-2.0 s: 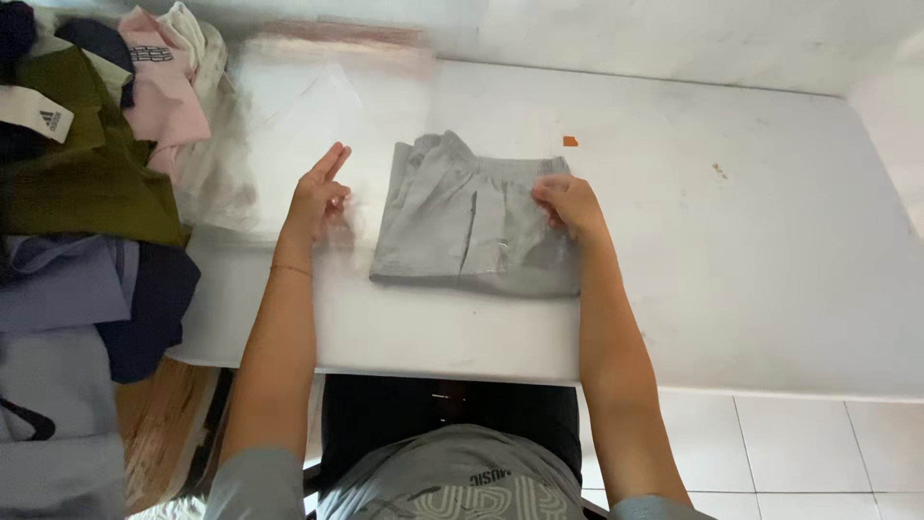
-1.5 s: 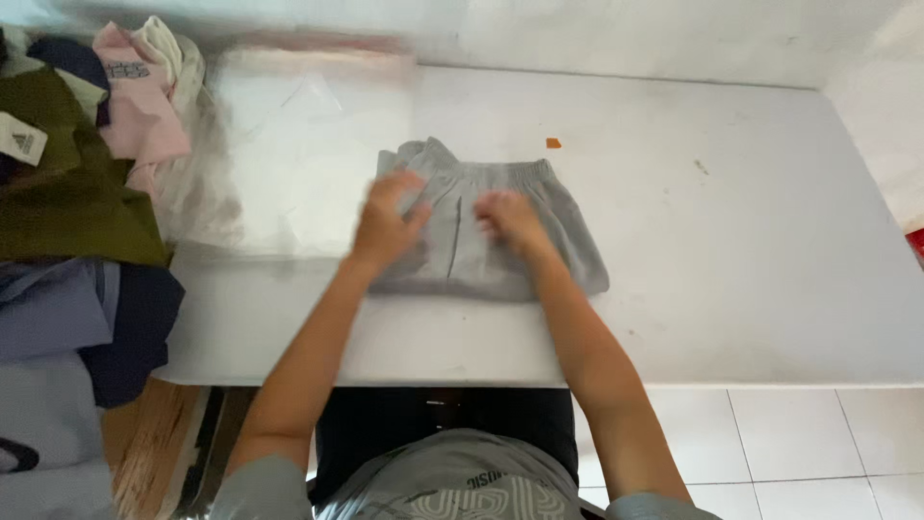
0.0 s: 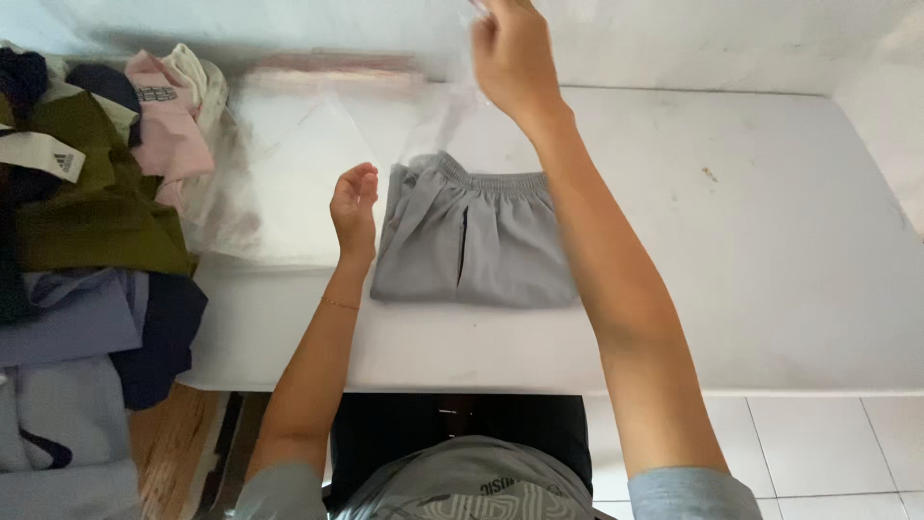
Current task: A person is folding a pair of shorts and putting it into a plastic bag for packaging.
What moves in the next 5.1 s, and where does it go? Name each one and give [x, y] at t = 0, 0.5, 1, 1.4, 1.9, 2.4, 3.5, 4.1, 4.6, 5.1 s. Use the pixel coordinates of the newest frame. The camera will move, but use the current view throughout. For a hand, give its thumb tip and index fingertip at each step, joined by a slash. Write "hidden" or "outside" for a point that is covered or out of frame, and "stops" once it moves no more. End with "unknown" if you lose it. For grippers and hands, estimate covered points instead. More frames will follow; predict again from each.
gray shorts: [484, 240] [484, 240] [484, 240] [479, 238] [489, 239] [505, 227] [559, 224] [505, 240] [496, 260] [456, 238]
clear plastic bag: [411, 108] [404, 145] [390, 166] [373, 171] [386, 174] [386, 174] [395, 176] [386, 180] [389, 177] [409, 175]
left hand: [371, 175]/[370, 168] [288, 176]/[312, 158] [342, 185]/[312, 175] [298, 196]/[278, 203] [424, 245]/[387, 242] [517, 267]/[515, 232] [463, 253]/[454, 235] [424, 210]/[419, 211] [432, 161]/[424, 164] [396, 240]/[344, 211]
right hand: [483, 28]/[483, 32] [415, 207]/[409, 206] [440, 205]/[440, 176] [506, 202]/[524, 174] [528, 222]/[563, 210] [507, 206]/[516, 209] [578, 206]/[564, 191] [504, 221]/[495, 212] [477, 239]/[481, 230] [462, 206]/[467, 208]

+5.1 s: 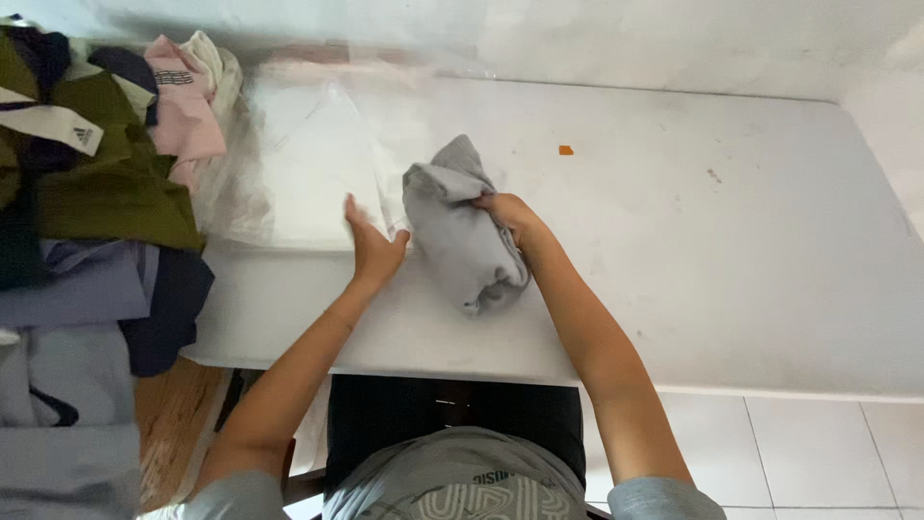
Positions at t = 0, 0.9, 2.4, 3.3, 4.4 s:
gray shorts: [462, 228] [465, 205] [483, 200] [472, 223] [513, 218]
clear plastic bag: [419, 166] [429, 171] [471, 174] [487, 216] [515, 233]
left hand: [404, 230]/[354, 199] [421, 195]/[434, 209] [473, 280]/[401, 231] [446, 303]/[429, 265] [441, 308]/[464, 270]
right hand: [469, 200]/[474, 203] [470, 188]/[484, 192] [509, 179]/[507, 173] [442, 214]/[455, 177] [509, 202]/[511, 183]

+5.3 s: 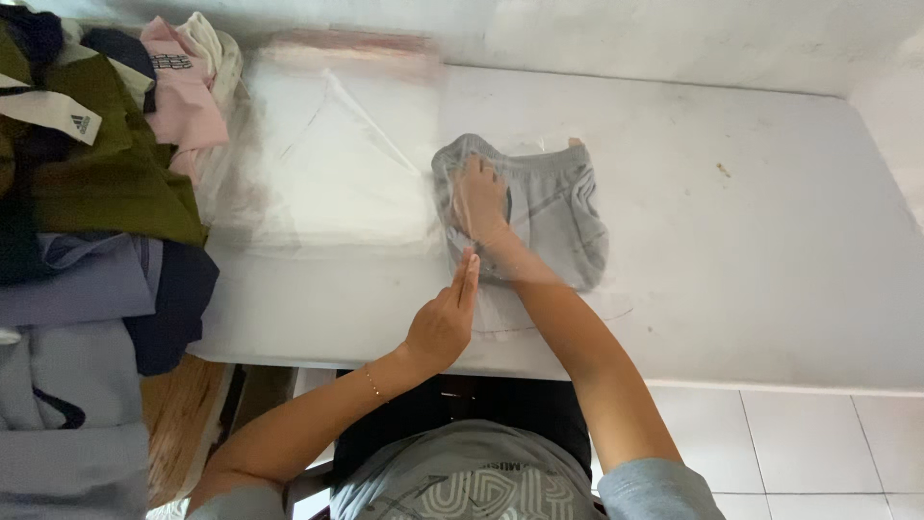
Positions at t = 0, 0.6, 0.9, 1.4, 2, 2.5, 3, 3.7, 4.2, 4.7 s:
gray shorts: [523, 214] [529, 213] [534, 213] [542, 215] [536, 215] [542, 216] [539, 217] [517, 222] [522, 222] [519, 213]
left hand: [457, 298]/[477, 260] [463, 301]/[484, 266] [462, 301]/[484, 265] [470, 304]/[492, 269] [475, 310]/[499, 275] [475, 308]/[501, 271] [472, 311]/[499, 275] [455, 301]/[471, 256] [549, 398]/[549, 377] [560, 383]/[539, 330]
right hand: [452, 204]/[464, 166] [456, 185]/[469, 177] [459, 184]/[472, 171] [464, 185]/[493, 170] [476, 189]/[478, 162] [503, 179]/[496, 166] [482, 184]/[494, 159] [474, 204]/[495, 183] [528, 253]/[546, 230] [512, 272]/[520, 232]

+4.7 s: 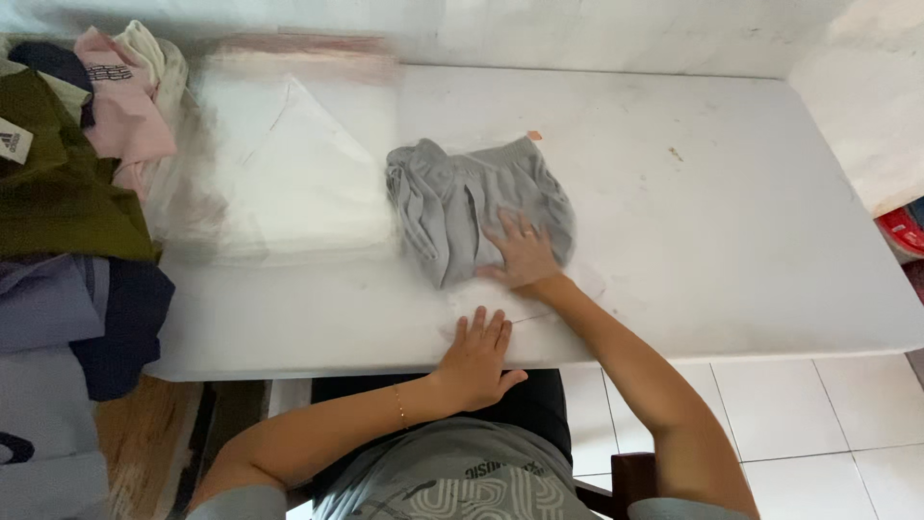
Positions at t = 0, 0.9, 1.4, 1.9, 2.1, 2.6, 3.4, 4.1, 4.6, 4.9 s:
left hand: [528, 375]/[506, 325] [528, 226]/[513, 228] [533, 227]/[518, 231] [536, 255]/[524, 268] [533, 259]/[530, 261] [530, 253]/[527, 264] [527, 278]/[509, 243] [431, 243]/[414, 239] [439, 257]/[421, 244] [435, 255]/[412, 236]
right hand: [476, 270]/[482, 230] [529, 223]/[558, 218] [530, 227]/[547, 218] [495, 218]/[511, 205] [496, 177]/[520, 166] [507, 168]/[532, 149] [503, 158]/[529, 157] [529, 147]/[534, 143] [503, 165]/[522, 123] [505, 152]/[509, 133]

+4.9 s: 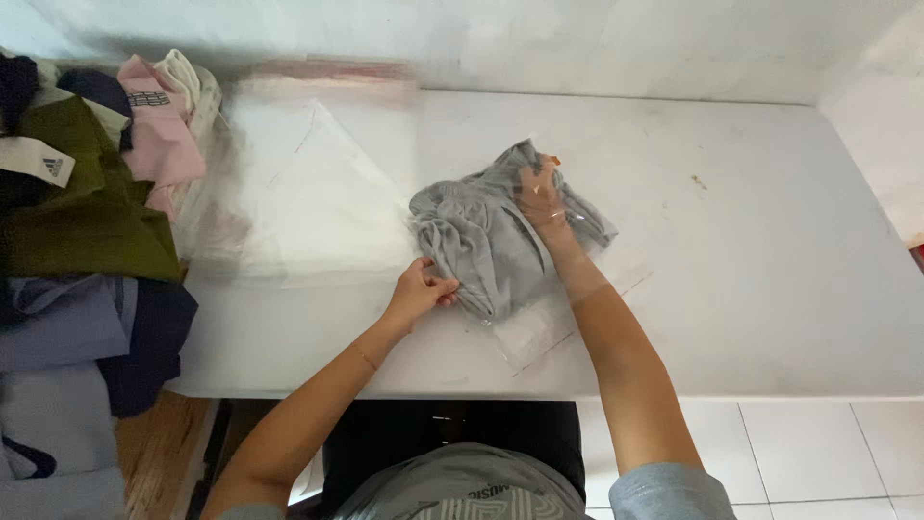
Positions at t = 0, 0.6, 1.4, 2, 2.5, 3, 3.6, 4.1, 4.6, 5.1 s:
gray shorts: [508, 231] [509, 228] [522, 223] [535, 221] [524, 225] [526, 226] [533, 224] [534, 225] [512, 224] [504, 232]
clear plastic bag: [524, 251] [525, 248] [534, 240] [535, 236] [530, 240] [534, 240] [541, 239] [539, 244] [522, 240] [515, 248]
left hand: [457, 283]/[434, 262] [459, 284]/[435, 259] [431, 212]/[439, 206] [439, 206]/[458, 190] [431, 200]/[457, 189] [443, 205]/[427, 168] [448, 199]/[447, 177] [447, 180]/[439, 163] [399, 181]/[408, 189] [419, 202]/[395, 193]
right hand: [529, 176]/[533, 159] [513, 179]/[523, 156] [477, 191]/[470, 162] [500, 186]/[484, 169] [465, 226]/[463, 174] [469, 211]/[462, 193] [472, 227]/[476, 199] [475, 197]/[489, 189] [449, 217]/[454, 192] [433, 236]/[427, 215]

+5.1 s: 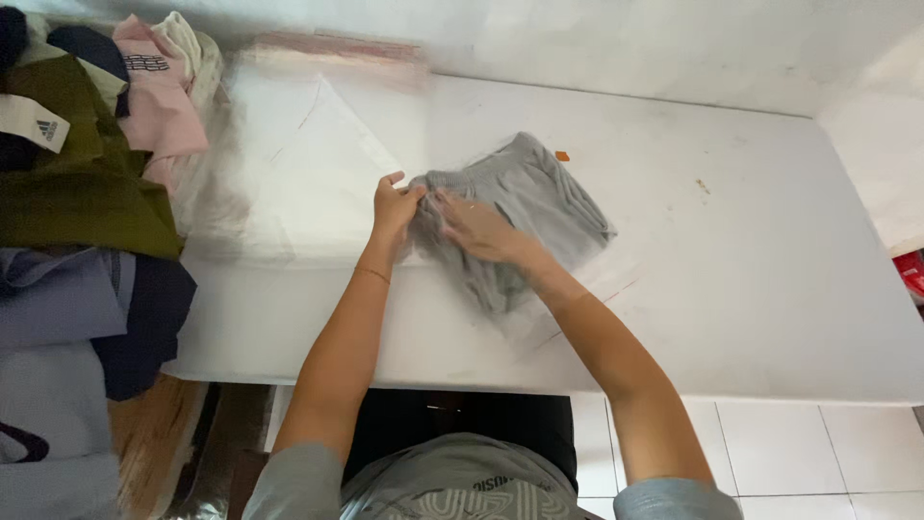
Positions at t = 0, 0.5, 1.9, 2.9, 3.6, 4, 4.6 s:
gray shorts: [511, 221] [511, 223] [508, 217] [485, 248] stops
clear plastic bag: [520, 238] [519, 240] [520, 239] [473, 255] [468, 254] stops
left hand: [424, 186]/[398, 176] [414, 189]/[391, 164] [548, 303]/[553, 291] [338, 206]/[324, 195] [428, 193]/[396, 176] [416, 190]/[400, 180] [422, 196]/[404, 164]
right hand: [439, 221]/[433, 199] [493, 313]/[485, 272] [557, 251]/[579, 216] [584, 276]/[593, 292] [520, 186]/[539, 158] [521, 192]/[534, 174] [535, 182]/[567, 168]

